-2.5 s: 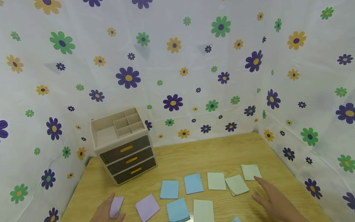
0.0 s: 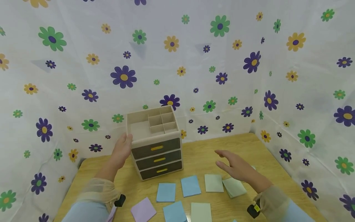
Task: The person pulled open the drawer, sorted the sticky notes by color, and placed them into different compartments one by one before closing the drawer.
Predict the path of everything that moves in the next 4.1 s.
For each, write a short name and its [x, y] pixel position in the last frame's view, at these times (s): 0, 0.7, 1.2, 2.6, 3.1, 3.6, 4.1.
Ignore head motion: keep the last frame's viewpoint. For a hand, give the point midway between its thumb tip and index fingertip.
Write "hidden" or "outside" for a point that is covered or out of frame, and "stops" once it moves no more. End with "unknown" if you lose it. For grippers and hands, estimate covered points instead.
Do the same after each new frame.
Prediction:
beige desktop drawer organizer: [155, 142] [176, 138] [178, 135] [179, 132] stops
translucent gray drawer with gold handle: [156, 148] [177, 144] [180, 140] [181, 137] stops
left hand: [126, 131] [149, 126] [153, 123] [151, 120] [172, 139] stops
right hand: [208, 153] [193, 124] [191, 119] [191, 113] [191, 120] [192, 124] [193, 124]

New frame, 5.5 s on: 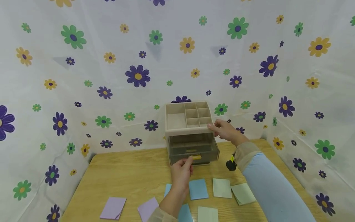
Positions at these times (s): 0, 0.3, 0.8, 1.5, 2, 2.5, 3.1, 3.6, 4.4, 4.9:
blue sticky note pad: [168, 191] [168, 191] [168, 191] [168, 191] [168, 191] [168, 191] [168, 191] [189, 185] [190, 183] [194, 181]
left hand: [186, 157] [188, 160] [188, 162] [190, 170] [178, 178] [171, 177] [171, 184] [170, 187] [170, 182] [168, 178]
right hand: [204, 126] [204, 126] [204, 126] [204, 126] [205, 126] [212, 142] [211, 156] stops

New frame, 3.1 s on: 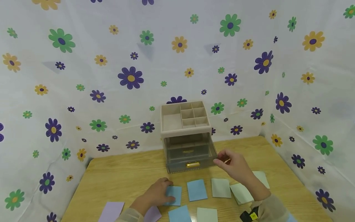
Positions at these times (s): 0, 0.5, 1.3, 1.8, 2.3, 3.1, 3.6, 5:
blue sticky note pad: [174, 195] [174, 194] [174, 193] [172, 192] [172, 193] [188, 177] [195, 151] [188, 153]
left hand: [169, 186] [168, 189] [167, 184] [165, 180] [164, 181] [173, 158] [181, 137] [182, 142]

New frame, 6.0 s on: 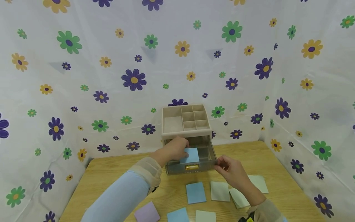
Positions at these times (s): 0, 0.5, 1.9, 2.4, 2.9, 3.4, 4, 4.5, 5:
left hand: [182, 149] [183, 153] [184, 153] [177, 141] [156, 147] [158, 163] [177, 175] [185, 182] [189, 186]

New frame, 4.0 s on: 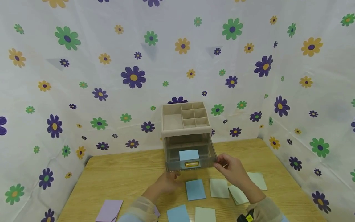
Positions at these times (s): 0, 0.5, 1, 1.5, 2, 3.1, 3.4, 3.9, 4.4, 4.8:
left hand: [177, 173] [184, 179] [189, 184] [189, 185] [189, 185] [188, 185] [188, 185] [188, 184] [188, 184] [186, 177]

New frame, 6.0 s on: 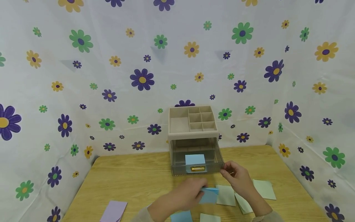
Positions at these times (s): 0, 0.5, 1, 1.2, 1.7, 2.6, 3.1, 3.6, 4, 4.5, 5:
translucent gray drawer with gold handle: [197, 161] [197, 160] [200, 170] [198, 167] [198, 165] stops
blue sticky note pad: [209, 195] [208, 182] [205, 158] [202, 153] [196, 149] [195, 154] [195, 154] [196, 155] [196, 156] stops
left hand: [199, 186] [199, 170] [195, 147] [192, 143] [187, 138] [187, 144] [187, 145] [187, 146] [188, 147] [189, 150] [188, 151]

